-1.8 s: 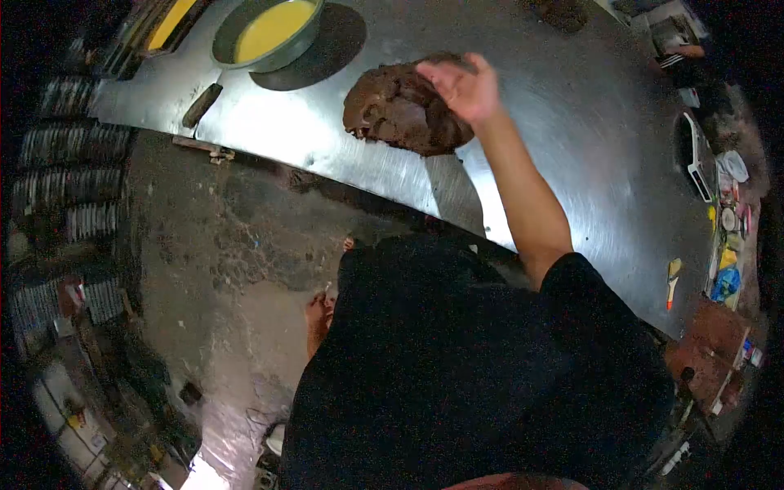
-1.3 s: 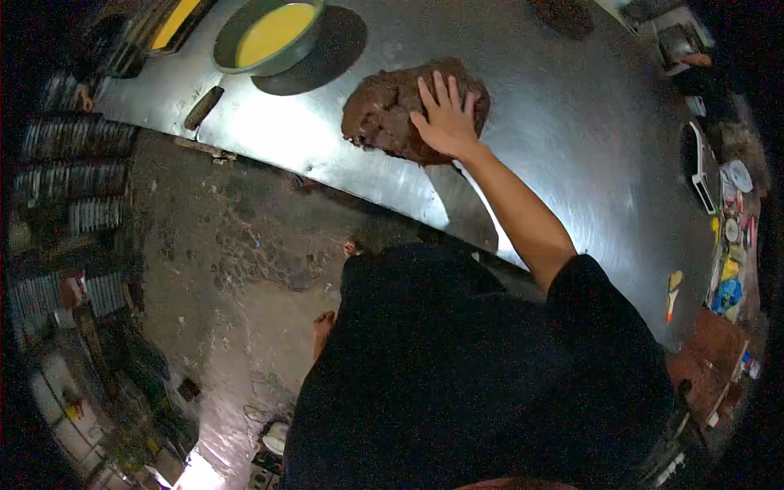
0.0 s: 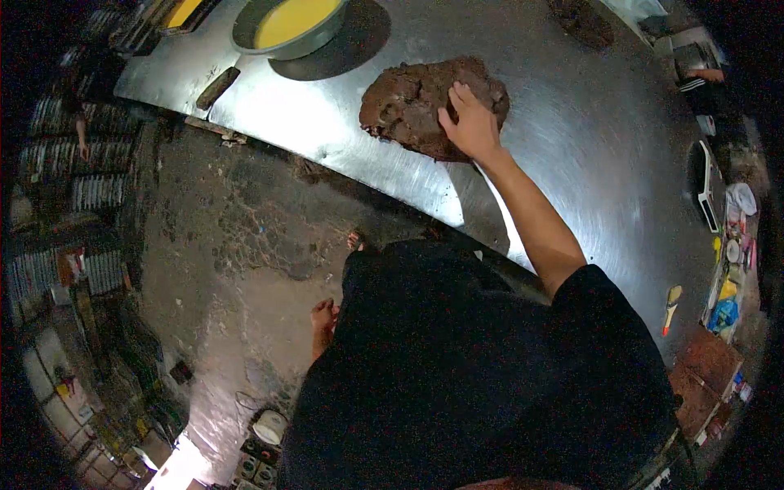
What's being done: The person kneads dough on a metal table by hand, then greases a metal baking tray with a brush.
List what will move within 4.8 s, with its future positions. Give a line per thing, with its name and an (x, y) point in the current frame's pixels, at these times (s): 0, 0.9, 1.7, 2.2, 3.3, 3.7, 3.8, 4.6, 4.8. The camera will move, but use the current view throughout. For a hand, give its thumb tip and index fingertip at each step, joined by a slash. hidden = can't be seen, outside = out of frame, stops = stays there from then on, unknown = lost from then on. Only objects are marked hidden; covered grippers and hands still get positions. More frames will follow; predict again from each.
left hand: (330, 299)/(334, 299) (334, 303)/(334, 301) (325, 286)/(328, 284) (329, 308)/(333, 309) (324, 281)/(329, 281) (324, 300)/(327, 300) (331, 315)/(334, 315) (333, 308)/(336, 306) (341, 322)/(344, 322)
right hand: (452, 94)/(459, 80) (454, 58)/(465, 60) (413, 65)/(415, 51) (381, 91)/(397, 60) (364, 93)/(377, 69) (360, 78)/(369, 61) (358, 56)/(363, 45) (358, 83)/(373, 72) (345, 124)/(340, 101)

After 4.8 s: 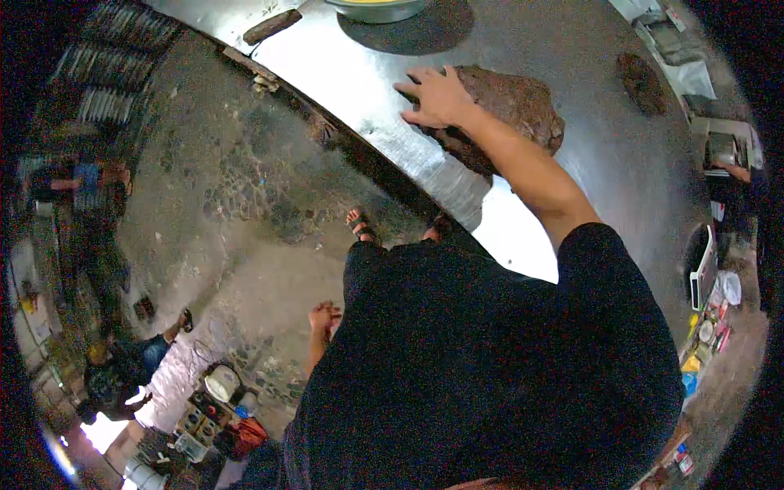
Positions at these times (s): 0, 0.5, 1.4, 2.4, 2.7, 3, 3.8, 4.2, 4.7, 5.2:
large lump of brown dough: (492, 120) (495, 121) (512, 125) (539, 149) (533, 149) (524, 144) (547, 153) (543, 164) (546, 176) (552, 186)
left hand: (330, 300)/(333, 301) (331, 287)/(334, 288) (450, 79)/(448, 82) (563, 120)/(557, 93) (515, 94)/(502, 103) (505, 83)/(494, 91) (557, 179)/(546, 141) (547, 110)/(519, 118) (547, 196)/(556, 164) (496, 144)/(496, 131)
right hand: (405, 107)/(406, 82) (421, 107)/(430, 96) (514, 120)/(516, 84) (592, 149)/(591, 146) (528, 90)/(531, 86) (521, 83)/(526, 80) (559, 150)/(563, 135) (569, 142)/(571, 147) (564, 176)/(563, 165) (614, 189)/(613, 174)

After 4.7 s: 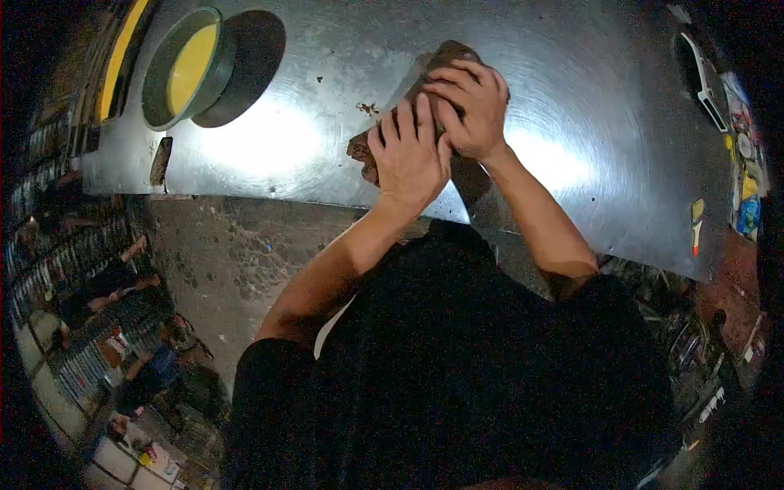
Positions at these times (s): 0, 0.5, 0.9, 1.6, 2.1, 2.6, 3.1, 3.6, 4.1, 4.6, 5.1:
large lump of brown dough: (420, 119) (439, 122) (435, 124) (373, 126) (382, 152) (377, 125) (362, 51) (380, 113) (390, 130) (401, 169) (382, 151)
left hand: (441, 137)/(420, 99) (344, 135)/(345, 117) (349, 121)/(365, 110) (280, 104)/(283, 98) (363, 163)/(351, 136) (360, 158)/(340, 120) (334, 18)/(331, 22) (391, 172)/(372, 128) (379, 123)/(368, 101) (302, 161)/(315, 136) (289, 101)/(312, 98)
right hand: (438, 104)/(433, 91) (520, 67)/(509, 49) (489, 50)/(465, 48) (445, 84)/(429, 61) (388, 166)/(390, 128) (398, 159)/(406, 117) (366, 15)/outside (444, 152)/(443, 110) (407, 114)/(408, 82) (507, 111)/(477, 100) (462, 119)/(451, 112)

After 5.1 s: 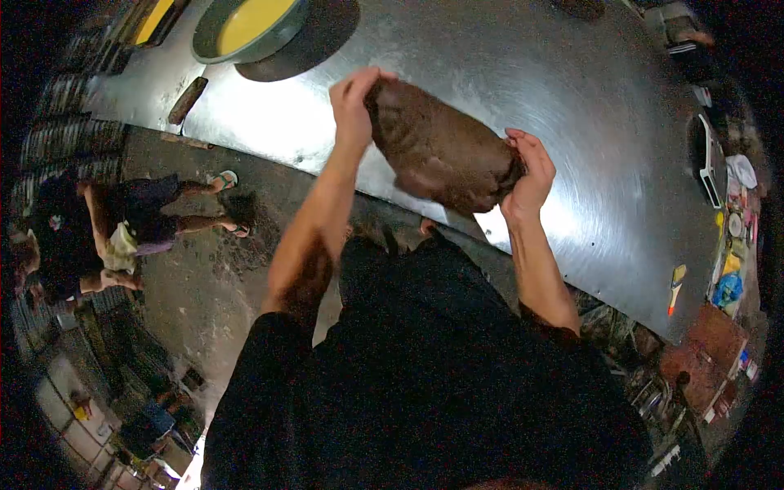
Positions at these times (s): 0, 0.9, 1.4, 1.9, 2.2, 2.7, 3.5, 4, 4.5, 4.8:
large lump of brown dough: (441, 147) (435, 131) (435, 136) (426, 139) (441, 141) (437, 141) (439, 135) stops
left hand: (370, 72)/(390, 78) (355, 90)/(355, 92) (405, 110)/(376, 101) (439, 161)/(407, 131) (447, 175)/(411, 154) (448, 172)/(407, 151) (435, 135)/(402, 111) (422, 136)/(388, 118) (404, 104)/(367, 94) (391, 86)/(360, 75)
right hand: (517, 140)/(508, 132) (475, 84)/(465, 69) (418, 88)/(424, 62) (433, 131)/(435, 93) (416, 121)/(414, 84) (374, 95)/(370, 60) (445, 107)/(450, 75) (461, 118)/(463, 90) (433, 99)/(437, 68) (421, 70)/(423, 46)

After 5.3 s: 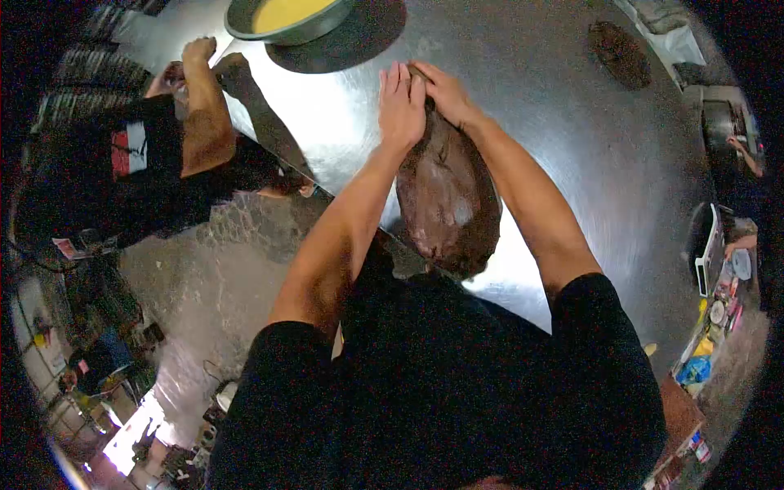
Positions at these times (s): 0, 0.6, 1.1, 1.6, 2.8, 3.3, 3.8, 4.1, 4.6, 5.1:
large lump of brown dough: (442, 178) (445, 179) (457, 188) (461, 195) (449, 192) (446, 193) (446, 189) (445, 191) (443, 187) (450, 176)
left hand: (410, 76)/(400, 65) (426, 129)/(401, 99) (459, 190)/(445, 156) (462, 229)/(446, 196) (441, 226)/(415, 197) (439, 233)/(416, 200) (441, 240)/(413, 201) (424, 234)/(396, 200) (412, 222)/(387, 193) (370, 159)/(373, 152)
right hand: (420, 81)/(418, 61) (429, 100)/(435, 71) (472, 168)/(478, 135) (500, 212)/(513, 180) (475, 222)/(499, 186) (466, 209)/(483, 170) (419, 178)/(437, 135) (407, 152)/(426, 109) (402, 123)/(426, 83) (410, 84)/(422, 66)

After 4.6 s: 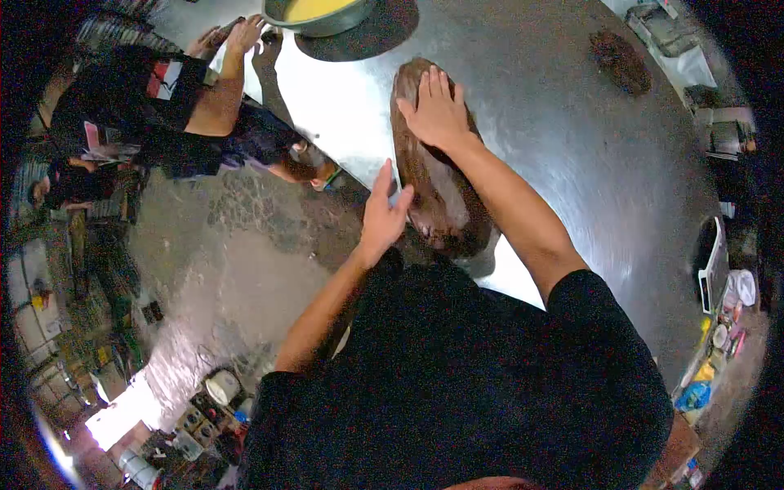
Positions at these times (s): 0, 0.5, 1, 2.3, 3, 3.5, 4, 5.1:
left hand: (407, 188)/(387, 162) (374, 131)/(379, 128) (415, 66)/(417, 63) (443, 188)/(414, 163) (432, 182)/(413, 154) (430, 164)/(406, 138) (430, 150)/(410, 122) (408, 145)/(390, 124)
right hand: (405, 101)/(428, 69) (414, 70)/(426, 58) (425, 62)/(420, 64) (478, 186)/(494, 151) (460, 171)/(482, 141) (452, 157)/(477, 128) (443, 138)/(460, 106) (400, 74)/(411, 46)

